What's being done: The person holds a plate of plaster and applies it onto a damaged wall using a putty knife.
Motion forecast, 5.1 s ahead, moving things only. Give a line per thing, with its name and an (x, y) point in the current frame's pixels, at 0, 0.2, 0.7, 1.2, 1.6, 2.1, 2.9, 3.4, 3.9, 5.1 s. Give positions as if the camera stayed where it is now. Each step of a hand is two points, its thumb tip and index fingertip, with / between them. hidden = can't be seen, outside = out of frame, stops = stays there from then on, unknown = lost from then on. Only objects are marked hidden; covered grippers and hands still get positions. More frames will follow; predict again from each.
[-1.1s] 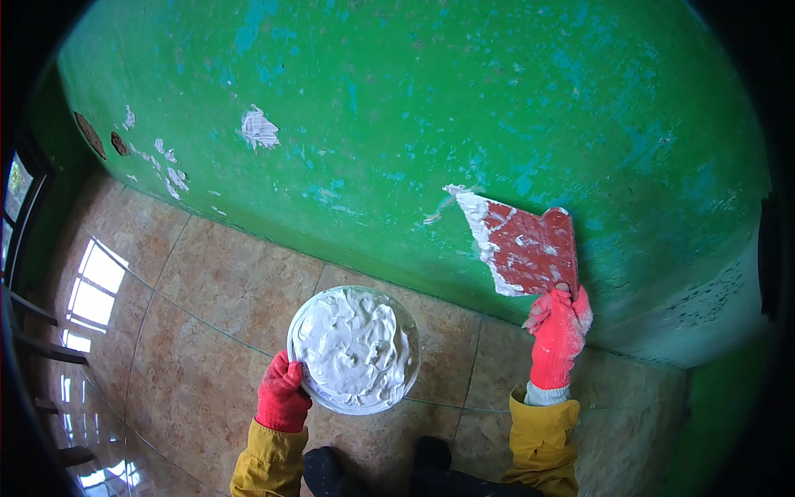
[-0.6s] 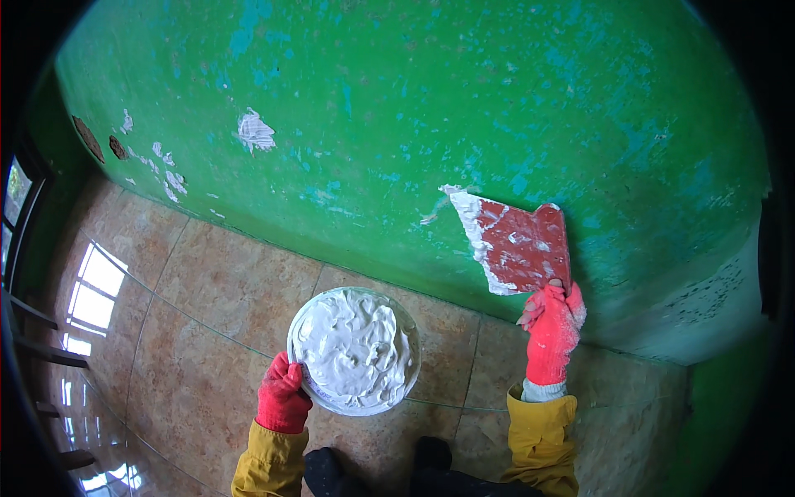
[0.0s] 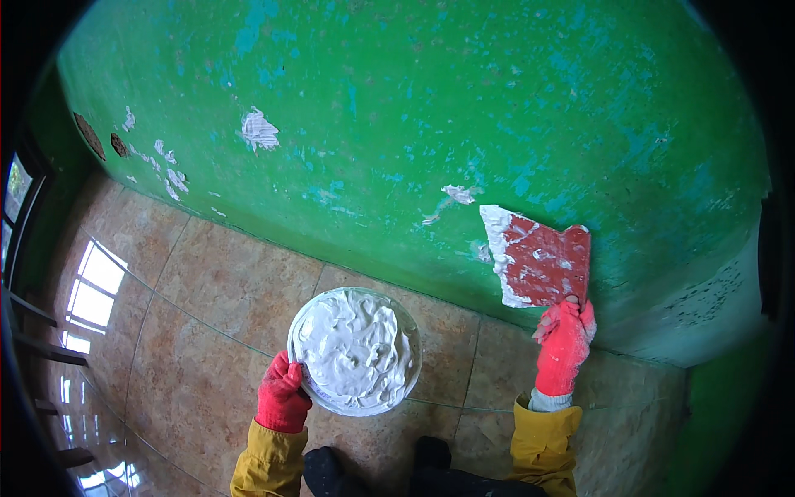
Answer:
red putty knife: (539, 258) (520, 260) (510, 246) (512, 258) (515, 249) (501, 247) (513, 264) (505, 250) (501, 258) (497, 282)
right hand: (564, 300)/(565, 297) (554, 301)/(554, 297) (536, 299)/(541, 284) (536, 311)/(540, 296) (537, 309)/(545, 291) (524, 304)/(531, 285) (539, 319)/(542, 301) (534, 306)/(540, 288) (534, 311)/(537, 295) (527, 335)/(537, 315)

